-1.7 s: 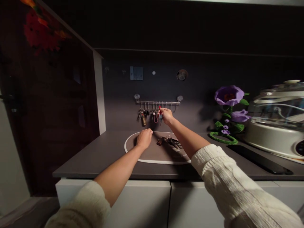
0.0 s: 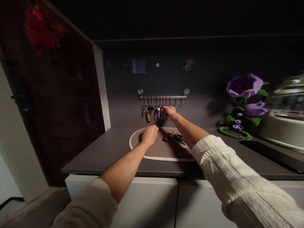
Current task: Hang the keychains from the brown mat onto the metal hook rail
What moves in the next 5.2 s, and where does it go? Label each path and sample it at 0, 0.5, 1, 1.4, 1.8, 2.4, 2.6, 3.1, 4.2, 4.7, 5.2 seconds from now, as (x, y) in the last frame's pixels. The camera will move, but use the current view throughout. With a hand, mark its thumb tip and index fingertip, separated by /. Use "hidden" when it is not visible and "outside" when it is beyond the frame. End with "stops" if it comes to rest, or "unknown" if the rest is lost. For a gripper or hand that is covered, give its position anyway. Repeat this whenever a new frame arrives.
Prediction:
small silver key bunch: hidden hidden hidden hidden hidden hidden hidden (172, 134) (167, 131) (162, 132) (164, 134)
left hand: (157, 128)/(157, 131) (159, 129)/(159, 131) (160, 131)/(161, 133) (162, 132)/(162, 134) (162, 133)/(162, 134) (162, 132)/(162, 134) (162, 132)/(162, 134) (162, 131)/(162, 134) (162, 130)/(163, 132) (159, 126)/(160, 128) (162, 128)/(163, 130)
right hand: (164, 107)/(163, 108) (163, 111)/(162, 110) (166, 120)/(166, 118) (171, 136)/(171, 135) (170, 139)/(171, 138) (172, 133)/(172, 134) (173, 130)/(172, 131) (173, 125)/(175, 129) (173, 122)/(173, 129) (166, 131)/(168, 134) (166, 131)/(166, 131)

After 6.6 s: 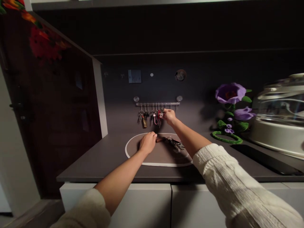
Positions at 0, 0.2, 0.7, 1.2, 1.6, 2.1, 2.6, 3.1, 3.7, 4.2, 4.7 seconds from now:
key bunch with dark leather fob: (164, 139) (164, 139) (164, 139) (164, 139) (164, 139) (171, 141) (173, 142) (170, 142) (164, 136) (164, 133) (169, 135)
left hand: (156, 135)/(156, 138) (156, 135)/(156, 138) (155, 135)/(156, 138) (156, 135)/(156, 138) (159, 138)/(160, 138) (169, 138)/(169, 139) (172, 141)/(171, 143) (168, 140)/(167, 142) (164, 130)/(164, 130) (162, 126)/(163, 125) (167, 128)/(166, 127)
right hand: (164, 110)/(163, 110) (163, 109)/(163, 110) (164, 112)/(162, 113) (165, 116)/(165, 116) (169, 125)/(169, 125) (177, 134)/(174, 133) (177, 136)/(173, 134) (177, 137)/(173, 135) (174, 135)/(172, 134) (171, 130)/(169, 130) (171, 130)/(169, 129)

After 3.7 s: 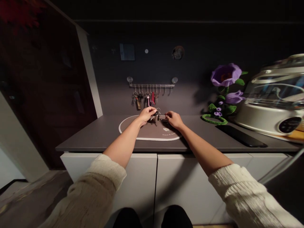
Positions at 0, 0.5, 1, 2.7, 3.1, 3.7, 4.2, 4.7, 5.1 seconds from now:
key bunch with dark leather fob: (156, 116) (157, 113) (161, 114) (163, 101) (160, 99) stops
right hand: (166, 116)/(164, 115) (163, 110)/(162, 110) (162, 109)/(161, 109) (164, 92)/(164, 94) (162, 89)/(162, 91) (164, 92)/(163, 94) (162, 93)/(162, 95) (165, 96)/(164, 97) (167, 103)/(167, 103)

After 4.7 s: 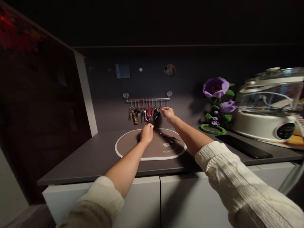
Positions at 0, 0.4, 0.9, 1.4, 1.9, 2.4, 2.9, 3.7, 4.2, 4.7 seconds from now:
key ring with black-headed key: (171, 139) (171, 139) (171, 139) (171, 139) (169, 139) (169, 138) (167, 136) (166, 136) (164, 135) (162, 135)
left hand: (152, 126)/(154, 128) (156, 129)/(157, 130) (157, 132)/(158, 132) (157, 133)/(158, 133) (156, 133)/(157, 133) (160, 134)/(160, 134) (164, 134)/(163, 135) (164, 133)/(164, 134) (159, 127)/(160, 129) (158, 126)/(159, 127)
right hand: (161, 109)/(160, 110) (164, 117)/(164, 117) (163, 130)/(165, 131) (165, 137)/(166, 136) (166, 139)/(167, 138) (165, 133)/(167, 134) (164, 127)/(167, 130) (165, 126)/(166, 128) (164, 128)/(165, 128) (163, 128)/(163, 127)

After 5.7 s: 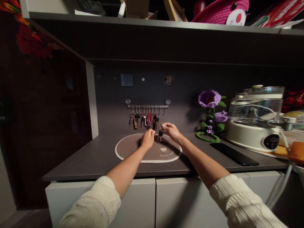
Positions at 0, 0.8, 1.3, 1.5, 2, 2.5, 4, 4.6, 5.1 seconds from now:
key ring with black-headed key: (161, 132) (160, 118) stops
small shiny pinkish keychain: (164, 141) (164, 141) (164, 141) (164, 141) (164, 141) (164, 141) (159, 139) (159, 141) (157, 138)
left hand: (153, 131)/(154, 134) (153, 132)/(154, 135) (153, 132)/(154, 135) (153, 132)/(154, 135) (153, 132)/(154, 135) (153, 133)/(154, 134) (154, 139)/(156, 136) (156, 138)/(157, 138) (156, 136)/(157, 136)
right hand: (162, 125)/(163, 127) (161, 111)/(162, 112) (162, 113)/(163, 113) (162, 114)/(162, 114) (163, 116)/(163, 115) (165, 121)/(165, 120) (161, 139)/(158, 139) (159, 138)/(158, 140) (158, 137)/(159, 138)

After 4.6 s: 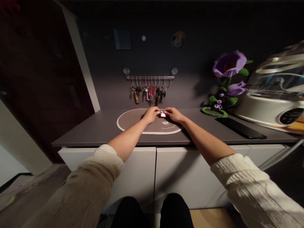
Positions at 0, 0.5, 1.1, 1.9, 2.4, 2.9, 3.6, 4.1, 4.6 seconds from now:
small shiny pinkish keychain: (162, 115) (160, 112) (164, 111) (172, 90) (172, 88) (172, 90) (169, 89) stops
left hand: (159, 112)/(160, 113) (159, 110)/(160, 111) (162, 108)/(162, 109) (158, 107)/(160, 110) (158, 107)/(160, 111) (158, 107)/(159, 110) (157, 111)/(152, 97) (143, 125)/(130, 101) (142, 120)/(128, 104)
right hand: (163, 112)/(162, 114) (161, 111)/(162, 112) (163, 108)/(165, 111) (174, 85)/(174, 86) (174, 83)/(173, 86) (173, 87)/(172, 89) (162, 102)/(167, 90) (157, 120)/(169, 99) (158, 116)/(167, 99)

